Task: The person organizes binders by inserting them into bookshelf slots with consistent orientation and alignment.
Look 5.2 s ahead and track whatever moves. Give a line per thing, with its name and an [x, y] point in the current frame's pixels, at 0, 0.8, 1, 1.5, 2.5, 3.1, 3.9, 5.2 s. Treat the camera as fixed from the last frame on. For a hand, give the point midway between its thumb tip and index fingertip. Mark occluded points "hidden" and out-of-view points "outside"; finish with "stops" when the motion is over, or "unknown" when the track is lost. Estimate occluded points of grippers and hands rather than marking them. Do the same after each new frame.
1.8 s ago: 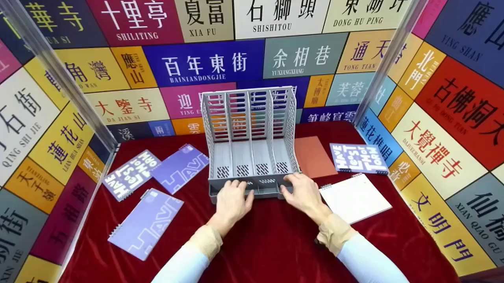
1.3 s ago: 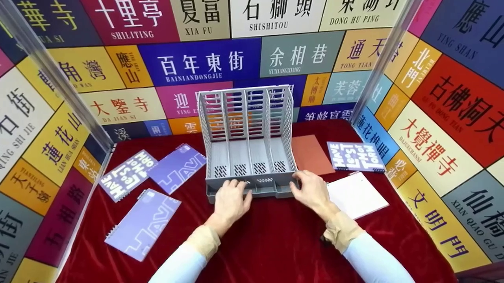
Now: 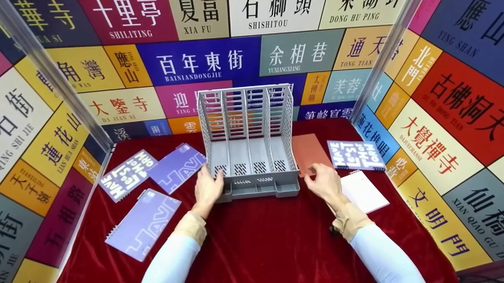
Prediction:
reddish-brown spiral notebook: [310, 153] [310, 153] [310, 153] [310, 153] [308, 147] [309, 148] [308, 147] [310, 141]
right hand: [312, 168] [311, 161] [310, 159] [309, 158] [307, 157] [308, 162] [305, 158] [311, 154]

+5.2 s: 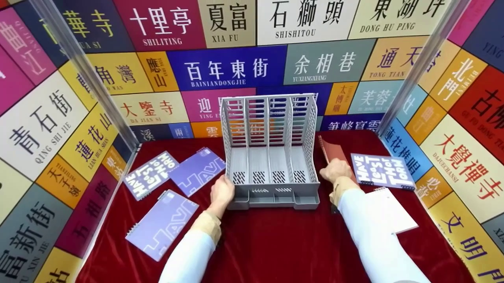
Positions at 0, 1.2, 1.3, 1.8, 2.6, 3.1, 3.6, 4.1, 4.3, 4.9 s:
reddish-brown spiral notebook: [334, 154] [348, 142] [350, 141] [349, 137] [339, 140] [335, 138] [331, 137] [324, 142] [321, 142] [316, 139]
right hand: [333, 167] [347, 162] [350, 161] [355, 152] [345, 150] [341, 153] [337, 156] [331, 161] [328, 160] [322, 156]

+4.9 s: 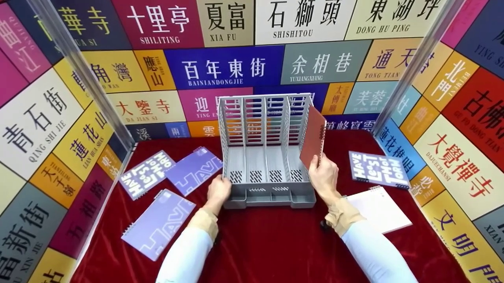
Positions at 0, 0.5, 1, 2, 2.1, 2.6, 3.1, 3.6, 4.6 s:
right hand: [319, 155] [315, 152] [312, 148] [311, 149] [311, 149] [311, 149] [311, 150] stops

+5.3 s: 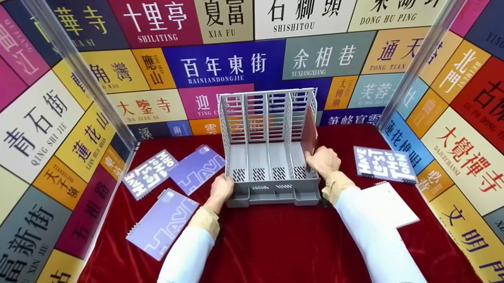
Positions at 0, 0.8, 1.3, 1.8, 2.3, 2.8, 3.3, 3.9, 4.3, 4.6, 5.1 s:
pale pink-white spiral notebook: [389, 204] [389, 204] [389, 204] [389, 204] [389, 204] [389, 204] [389, 204] [389, 204] [389, 204] [389, 204] [374, 211]
right hand: [316, 152] [312, 153] [313, 152] [310, 153] [314, 155] [334, 153] [350, 159] [367, 179] [378, 190] [379, 191] [382, 192]

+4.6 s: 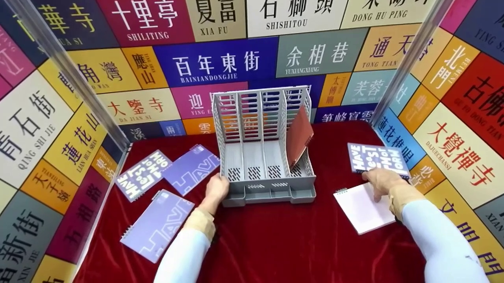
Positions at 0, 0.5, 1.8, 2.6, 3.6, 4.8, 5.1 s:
pale pink-white spiral notebook: [368, 207] [369, 207] [374, 208] [370, 196] [354, 154] [336, 118] [329, 115]
right hand: [373, 187] [377, 188] [380, 191] [378, 182] [368, 151] [354, 135] [347, 132]

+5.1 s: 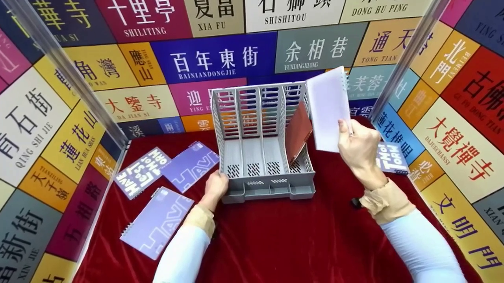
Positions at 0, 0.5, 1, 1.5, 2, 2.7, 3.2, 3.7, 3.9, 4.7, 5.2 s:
pale pink-white spiral notebook: [328, 110] [316, 109] [306, 112] [297, 118] [291, 124] [290, 129] [288, 132] [294, 129] [292, 129] [298, 133] [297, 132]
right hand: [347, 127] [333, 124] [322, 124] [309, 131] [301, 134] [297, 141] [292, 145] [294, 146] [292, 149] [302, 152] [301, 152]

